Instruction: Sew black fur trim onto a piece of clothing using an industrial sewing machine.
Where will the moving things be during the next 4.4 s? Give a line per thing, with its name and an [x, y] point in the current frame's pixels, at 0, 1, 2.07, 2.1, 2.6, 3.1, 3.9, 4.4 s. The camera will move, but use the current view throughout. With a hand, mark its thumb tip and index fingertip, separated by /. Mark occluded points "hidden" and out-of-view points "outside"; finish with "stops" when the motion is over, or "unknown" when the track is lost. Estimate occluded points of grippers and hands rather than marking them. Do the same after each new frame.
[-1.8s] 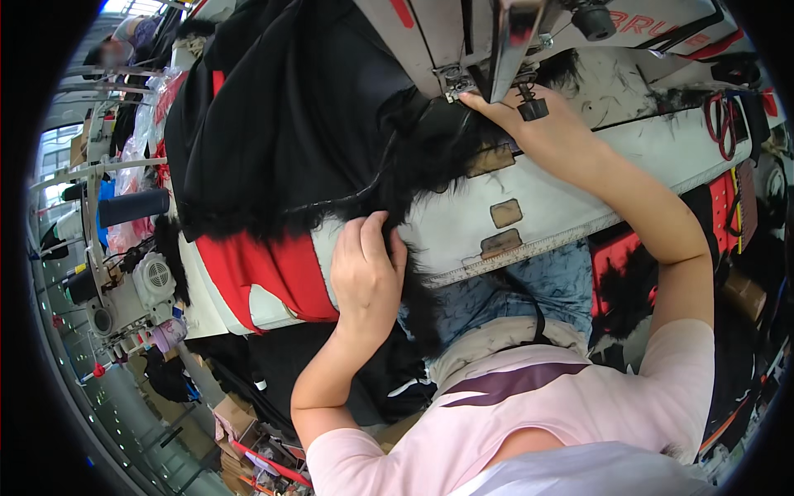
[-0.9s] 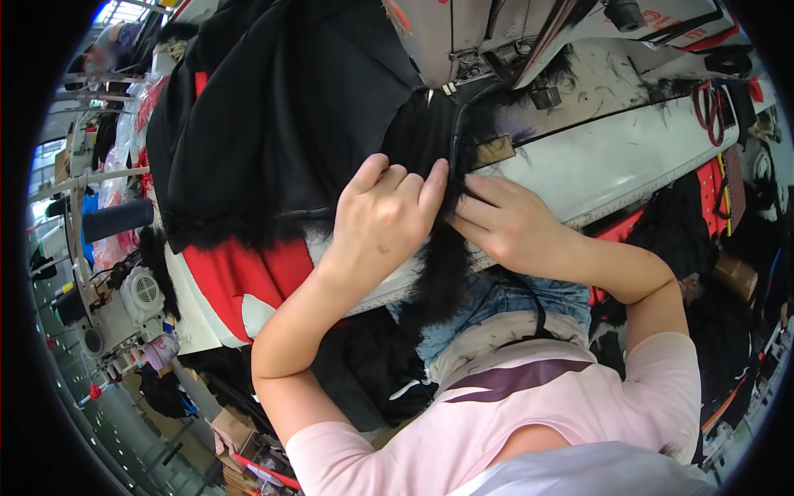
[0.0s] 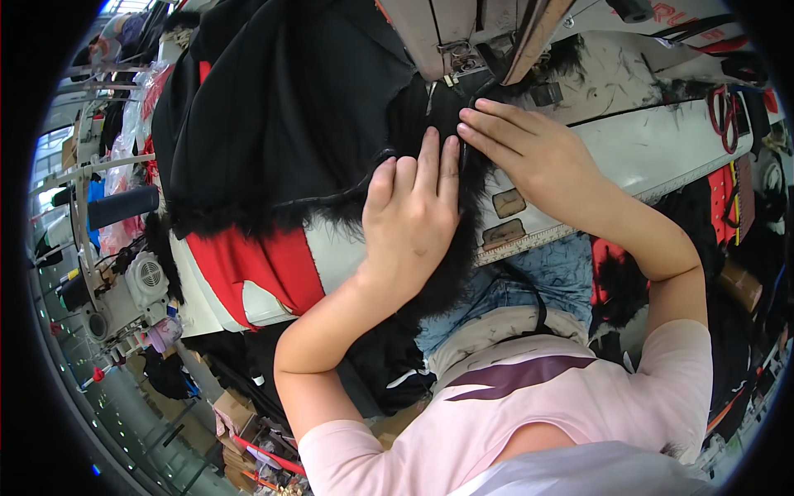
black garment: [295, 112] [298, 104] [274, 106] [275, 105] [273, 102] [270, 107] [279, 98] [294, 103]
black fur trim strip: [466, 217] [460, 209] [402, 200] [403, 200] [398, 200] [400, 201] [415, 204] [457, 164]
left hand: [437, 188]/[445, 142] [433, 204]/[445, 139] [409, 150]/[438, 101] [408, 150]/[437, 102] [403, 147]/[435, 98] [408, 142]/[439, 95] [424, 145]/[449, 106] [448, 224]/[456, 194]
right hand: [507, 159]/[471, 128] [514, 95]/[479, 84] [515, 102]/[468, 78] [516, 102]/[469, 79] [503, 101]/[470, 76] [516, 93]/[478, 78] [525, 105]/[466, 83] [522, 114]/[502, 94]

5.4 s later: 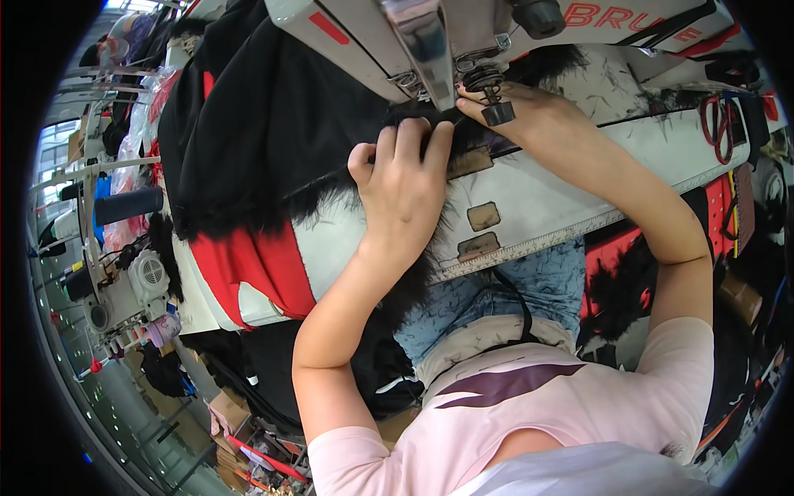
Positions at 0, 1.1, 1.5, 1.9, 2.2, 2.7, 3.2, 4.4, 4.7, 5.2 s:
black garment: [288, 114] [269, 112] [267, 116] [266, 121] [265, 116] [255, 117] [265, 122] [253, 118] [255, 113] [266, 119]
black fur trim strip: [434, 236] [366, 208] [368, 213] [367, 214] [366, 211] [367, 205] [374, 205] [357, 205] [362, 236] [363, 262]
left hand: [429, 155]/[438, 125] [384, 126]/[424, 106] [389, 130]/[421, 110] [391, 121]/[422, 103] [393, 125]/[419, 109] [360, 123]/[379, 74] [324, 180]/[331, 153] [357, 123]/[367, 110] [365, 135]/[381, 118] [387, 166]/[398, 141]
right hand: [508, 125]/[464, 100] [495, 135]/[490, 124] [510, 135]/[475, 99] [507, 128]/[466, 90] [504, 125]/[467, 89] [502, 113]/[452, 81] [511, 102]/[454, 81] [471, 145]/[443, 131] [389, 218]/[371, 201] [397, 238]/[388, 229]

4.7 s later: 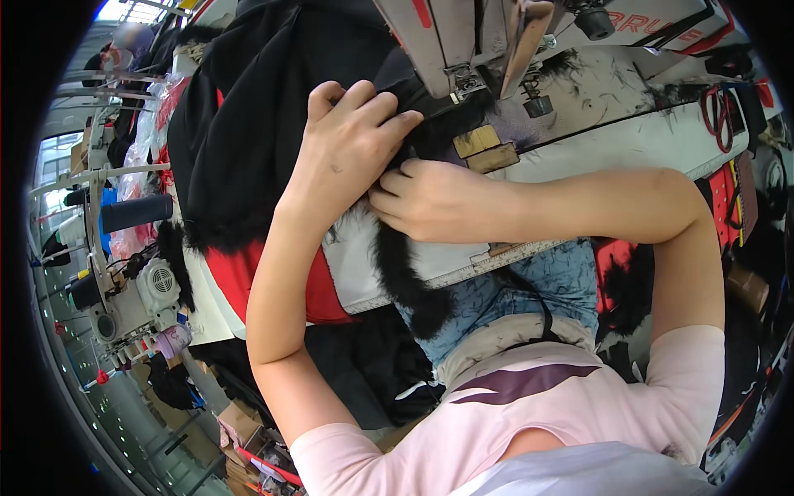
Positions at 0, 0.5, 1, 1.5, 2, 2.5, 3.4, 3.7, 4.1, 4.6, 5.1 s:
black garment: [279, 112] [290, 118] [295, 124] [295, 109] [295, 115] [295, 111] [291, 116] [293, 111] [276, 117] [292, 122] [292, 117]
black fur trim strip: [391, 236] [392, 262] [410, 237] [399, 207] [402, 206] [404, 205] [408, 216] [409, 215] [410, 206] [399, 233] [394, 226]
left hand: [393, 135]/[408, 118] [414, 165]/[424, 140] [409, 169]/[422, 135] [412, 138]/[442, 113] [415, 134]/[442, 111] [421, 130]/[442, 111] [430, 134]/[454, 111] [416, 141]/[436, 104] [391, 135]/[403, 127] [405, 155]/[418, 133] [401, 143]/[416, 119]
right hand: [416, 217]/[398, 201] [424, 237]/[416, 228] [496, 117]/[469, 92] [540, 124]/[511, 90] [522, 139]/[505, 127] [515, 124]/[496, 104] [504, 113]/[495, 97] [515, 127]/[455, 101] [520, 123]/[457, 99] [530, 121]/[465, 97] [532, 125]/[506, 108]

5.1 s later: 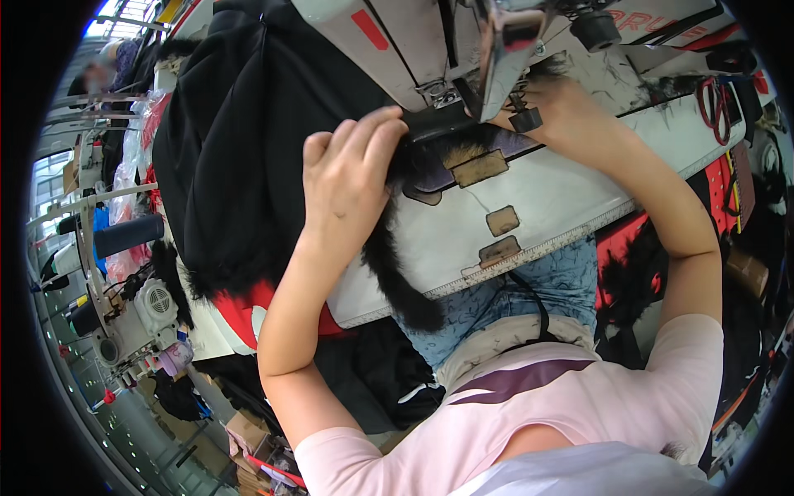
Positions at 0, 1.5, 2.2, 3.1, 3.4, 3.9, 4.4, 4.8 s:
black fur trim strip: [380, 242] [381, 264] [393, 289] [395, 260] [391, 269] [379, 237] [385, 252] [385, 251]
left hand: [382, 154]/[396, 128] [405, 170]/[421, 143] [397, 193]/[398, 158] [416, 165]/[438, 128] [409, 166]/[439, 124] [397, 138]/[420, 115] [418, 139]/[429, 122] [410, 148]/[423, 124]
right hand: [520, 126]/[492, 110] [514, 136]/[495, 120] [520, 131]/[498, 106] [516, 130]/[492, 107] [516, 133]/[498, 114] [509, 136]/[499, 109] [525, 133]/[484, 99] [501, 138]/[467, 109]

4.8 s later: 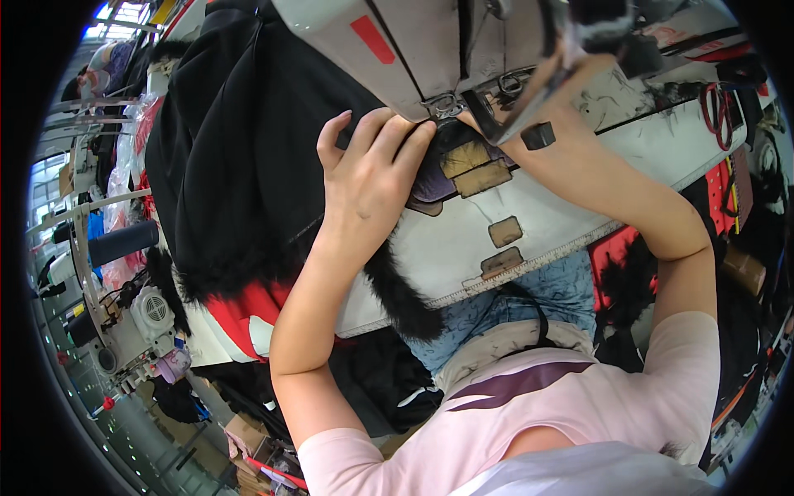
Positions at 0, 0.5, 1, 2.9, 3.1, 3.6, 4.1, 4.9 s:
black garment: [261, 146] [266, 151] [259, 153] [269, 153] [267, 153] [267, 155] [271, 161] [265, 150]
black fur trim strip: [385, 263] [386, 263] [386, 260] [392, 279] [399, 265] [412, 260] [415, 269] [408, 262]
left hand: [409, 156]/[423, 131] [413, 146]/[426, 127] [411, 145]/[425, 124] [408, 172]/[432, 138] [416, 144]/[431, 120] [426, 143]/[435, 113] [420, 152]/[430, 120] [401, 144]/[417, 120]
right hand: [504, 147]/[469, 116] [503, 137]/[464, 106] [514, 133]/[458, 108] [519, 164]/[521, 158] [512, 151]/[504, 133] [535, 143]/[482, 98] [534, 142]/[478, 101] [518, 139]/[515, 127]

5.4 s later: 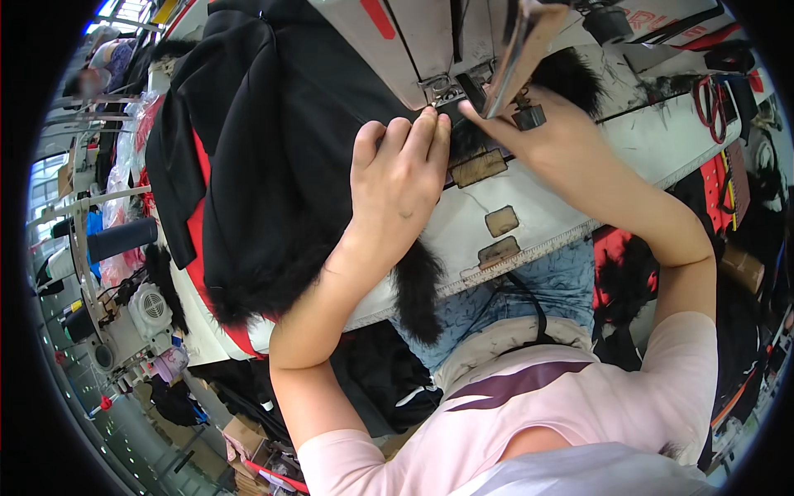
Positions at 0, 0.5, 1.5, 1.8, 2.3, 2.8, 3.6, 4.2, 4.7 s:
black garment: [285, 149] [284, 147] [295, 158] [286, 162] [278, 152] [280, 152] [294, 153] [289, 154] [301, 162]
black fur trim strip: [418, 267] [402, 263] [395, 215] [463, 133] [395, 254] [390, 257] [401, 273] [395, 274] [403, 208]
left hand: [429, 148]/[437, 119] [405, 167]/[418, 134] [368, 309]/[373, 276] [434, 203]/[431, 162] [412, 150]/[426, 117] [414, 140]/[426, 113] [436, 156]/[445, 122] [412, 168]/[424, 133] [394, 238]/[383, 220]
right hand: [519, 134]/[474, 98] [520, 132]/[456, 92] [509, 131]/[501, 120] [495, 115]/[458, 95] [510, 138]/[476, 111] [519, 134]/[470, 101] [524, 121]/[494, 100] [502, 127]/[480, 110] [502, 123]/[475, 111]

